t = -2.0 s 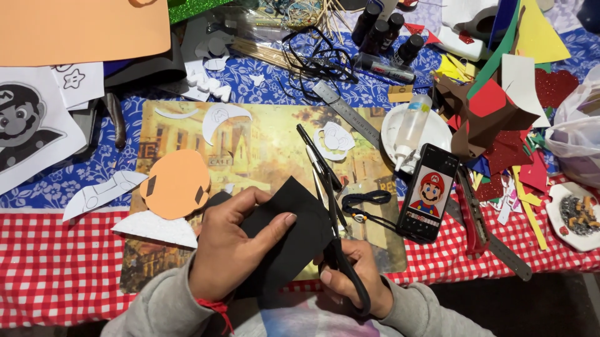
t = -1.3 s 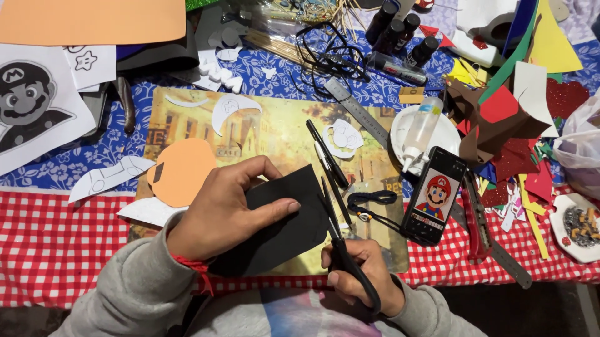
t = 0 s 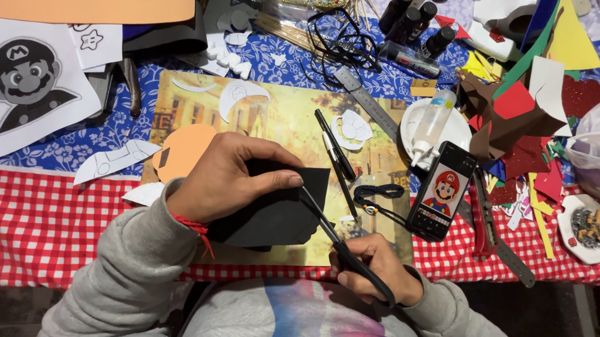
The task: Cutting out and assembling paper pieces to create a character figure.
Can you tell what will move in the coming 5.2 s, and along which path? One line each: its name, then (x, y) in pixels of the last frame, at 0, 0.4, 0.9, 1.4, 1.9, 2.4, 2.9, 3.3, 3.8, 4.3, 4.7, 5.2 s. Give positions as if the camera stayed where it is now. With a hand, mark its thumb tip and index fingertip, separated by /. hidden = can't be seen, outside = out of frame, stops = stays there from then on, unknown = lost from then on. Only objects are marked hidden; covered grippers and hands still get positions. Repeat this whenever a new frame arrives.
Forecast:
black foam sheet: (277, 213) (294, 223) (304, 227) (305, 227) (300, 224) (281, 205) (276, 206) (277, 198) (279, 198) (279, 183) (279, 172) (281, 167)
black-handled scissors: (339, 244) (349, 237) (350, 238) (349, 238) (344, 236) (350, 232) (347, 233) (347, 236) (346, 235) (344, 239) (342, 239) (337, 243)
left hand: (296, 181)/(299, 169) (303, 196)/(301, 183) (304, 196)/(302, 184) (305, 196)/(303, 184) (301, 192)/(300, 180) (299, 301)/(288, 295) (310, 237)/(313, 226) (304, 212)/(300, 198) (305, 212)/(302, 196) (301, 206)/(297, 186) (299, 198)/(295, 174) (291, 189)/(296, 174)
right hand: (340, 278)/(342, 277) (342, 276)/(334, 270) (342, 274)/(332, 266) (339, 269)/(331, 264) (336, 267)/(333, 264) (337, 259)/(333, 258) (335, 261)/(333, 261) (334, 268)/(329, 260) (334, 266)/(330, 260) (335, 269)/(332, 264) (334, 270)/(332, 268) (333, 272)/(335, 276)

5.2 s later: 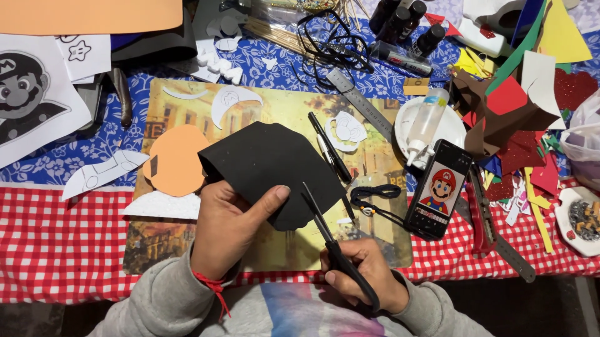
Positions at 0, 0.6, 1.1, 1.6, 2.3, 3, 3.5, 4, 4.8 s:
black foam sheet: (272, 170) (273, 171) (281, 183) (289, 188) (287, 189) (285, 178) (286, 174) stops
black-handled scissors: (332, 244) (333, 245) (348, 235) (356, 234) (355, 234) (348, 232) (343, 236) (338, 241) (344, 237)
left hand: (282, 191)/(287, 177) (282, 192)/(286, 179) (303, 219)/(305, 208) (316, 221)/(318, 219) (313, 219)/(316, 214) (298, 212)/(301, 212) (285, 206)/(288, 195) (273, 198)/(272, 179) (283, 203)/(286, 189)
right hand: (329, 273)/(332, 277) (329, 276)/(329, 276) (336, 271)/(330, 265) (342, 264)/(331, 256) (340, 256)/(337, 261) (336, 261)/(331, 257) (335, 264)/(332, 262) (334, 269)/(333, 269) (340, 273)/(336, 271)

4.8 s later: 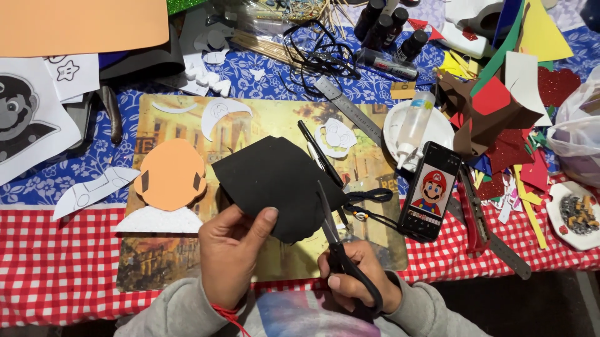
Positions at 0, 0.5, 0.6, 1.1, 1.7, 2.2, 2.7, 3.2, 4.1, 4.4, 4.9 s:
black foam sheet: (277, 184) (282, 191) (282, 190) (278, 187) (275, 188) (283, 190) (286, 194) (285, 185) (284, 179) (281, 176) (277, 176)
black-handled scissors: (336, 244) (345, 243) (344, 242) (332, 247) (331, 245) (345, 241) (349, 239) (344, 238) (335, 243) (330, 245) (326, 249)
left hand: (272, 214)/(275, 199) (296, 231)/(296, 230) (295, 231)/(297, 229) (275, 221)/(273, 210) (274, 221)/(273, 209) (299, 230)/(299, 228) (310, 234)/(312, 246) (291, 224)/(292, 225) (269, 207)/(269, 210) (258, 197)/(255, 192) (252, 193)/(250, 185)
right hand: (332, 281)/(329, 279) (335, 276)/(328, 271) (334, 276)/(328, 270) (329, 280)/(323, 275) (327, 278)/(326, 275) (331, 273)/(326, 268) (330, 262)/(321, 259) (329, 261)/(325, 264) (328, 272)/(327, 275) (325, 274)/(326, 278) (320, 278)/(325, 286)

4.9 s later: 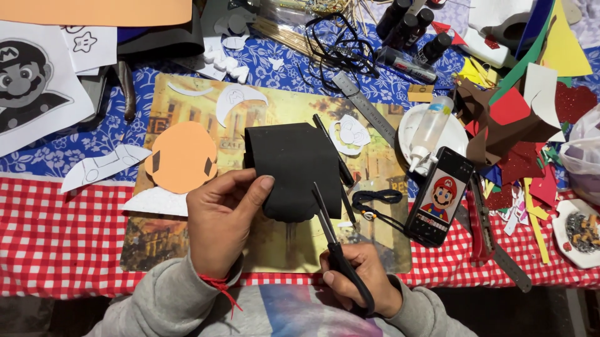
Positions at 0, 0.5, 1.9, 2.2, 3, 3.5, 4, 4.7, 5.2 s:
black foam sheet: (293, 168) (292, 166) (298, 157) (304, 164) (297, 159) (296, 162) (303, 163) (306, 164) (314, 164)
black-handled scissors: (334, 245) (332, 245) (366, 241) (371, 243) (351, 245) (355, 247) (357, 246) (355, 244) (349, 244)
left hand: (268, 183)/(265, 175) (267, 181)/(264, 171) (287, 208)/(297, 194) (285, 216)/(285, 213) (283, 217)/(282, 218) (283, 214)/(277, 226) stops
right hand: (327, 274)/(330, 282) (325, 273)/(326, 280) (377, 276)/(374, 273) (381, 269)/(384, 264) (350, 273)/(354, 271) (360, 282)/(360, 277) (366, 276)/(368, 272) (362, 270)/(372, 263) (354, 272)/(353, 265)

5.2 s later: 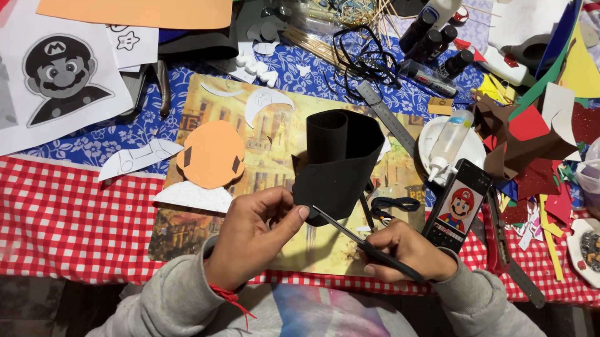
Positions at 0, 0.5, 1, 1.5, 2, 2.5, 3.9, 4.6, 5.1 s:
black-handled scissors: (363, 244) (358, 244) (355, 244) (357, 249) (364, 249) (346, 243) (384, 261) (343, 251) (346, 251)
left hand: (304, 213)/(300, 218) (313, 219)/(306, 224) (311, 218)/(309, 221) (311, 220)/(308, 222) (315, 225)/(308, 230) (319, 221)/(315, 228) (306, 224)/(301, 231) (322, 229)/(321, 224) (309, 213)/(306, 217)
right hand: (367, 271)/(366, 266) (361, 273)/(365, 274) (359, 272)/(358, 267) (361, 279)/(364, 278) (372, 281)/(373, 282) (345, 273)/(344, 269) (394, 294)/(388, 289) (340, 283)/(336, 279) (346, 285)/(341, 283)

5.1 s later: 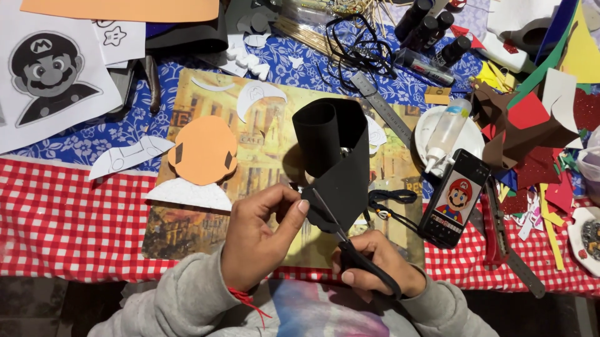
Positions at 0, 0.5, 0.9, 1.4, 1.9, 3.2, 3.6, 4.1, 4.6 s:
black-handled scissors: (344, 242) (341, 241) (339, 240) (339, 239) (337, 238) (336, 238) stops
left hand: (304, 205)/(301, 209) (305, 204)/(301, 207) (306, 207)/(305, 209) (308, 209)/(305, 211) (308, 211)/(307, 218) (306, 206)/(302, 213) (310, 207)/(307, 214) stops
right hand: (345, 276)/(340, 274) (341, 274)/(337, 270) (340, 272)/(336, 271) (339, 273)/(336, 271) (335, 271)/(332, 271) (340, 269)/(336, 267) (335, 272)/(334, 273) (333, 272)/(331, 273) (330, 269)/(327, 272)

